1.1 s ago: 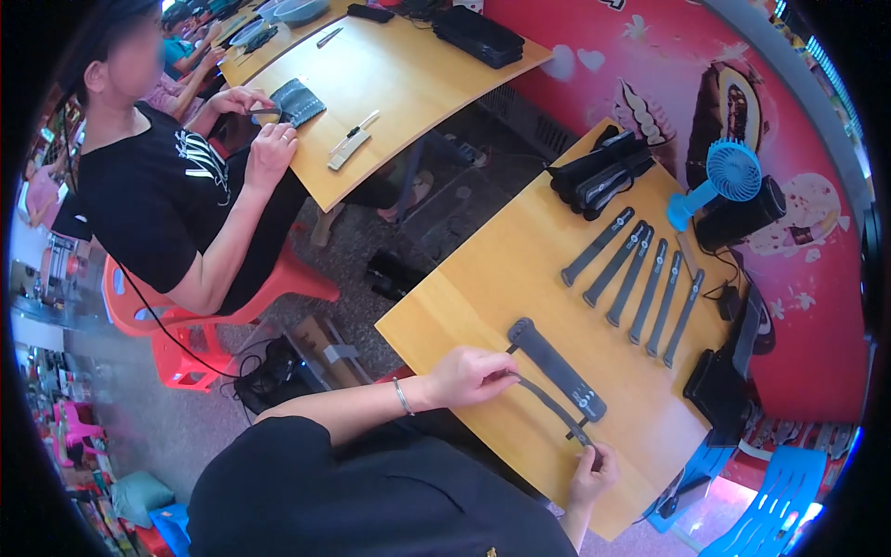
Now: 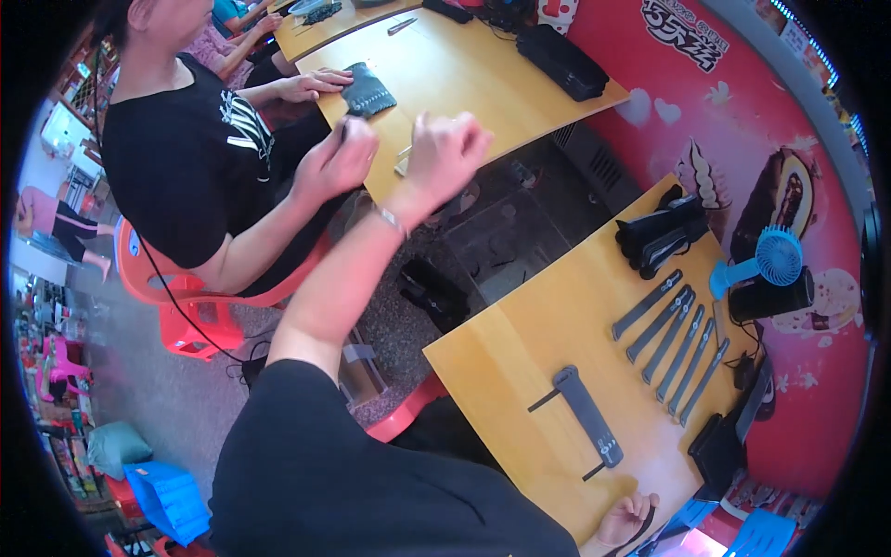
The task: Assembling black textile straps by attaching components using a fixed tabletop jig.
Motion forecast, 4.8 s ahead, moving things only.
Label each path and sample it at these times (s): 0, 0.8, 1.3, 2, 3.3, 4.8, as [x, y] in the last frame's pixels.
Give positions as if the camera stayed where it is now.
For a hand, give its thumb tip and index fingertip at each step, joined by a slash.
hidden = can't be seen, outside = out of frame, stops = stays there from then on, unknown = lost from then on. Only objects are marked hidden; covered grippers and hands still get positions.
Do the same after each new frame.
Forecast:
black textile strap with white logo: [639, 532] hidden hidden [633, 543] [572, 426] [577, 419]
left hand: [496, 140]/[480, 147] [431, 57]/[421, 68] [463, 44]/[455, 62] [586, 504]/[615, 464] [541, 383]/[549, 374] [545, 367]/[548, 361]
right hand: [658, 505]/[659, 500] [659, 501]/[659, 502] [657, 499]/[659, 500] [666, 506]/[663, 501] [606, 471]/[608, 467] [609, 464]/[613, 463]

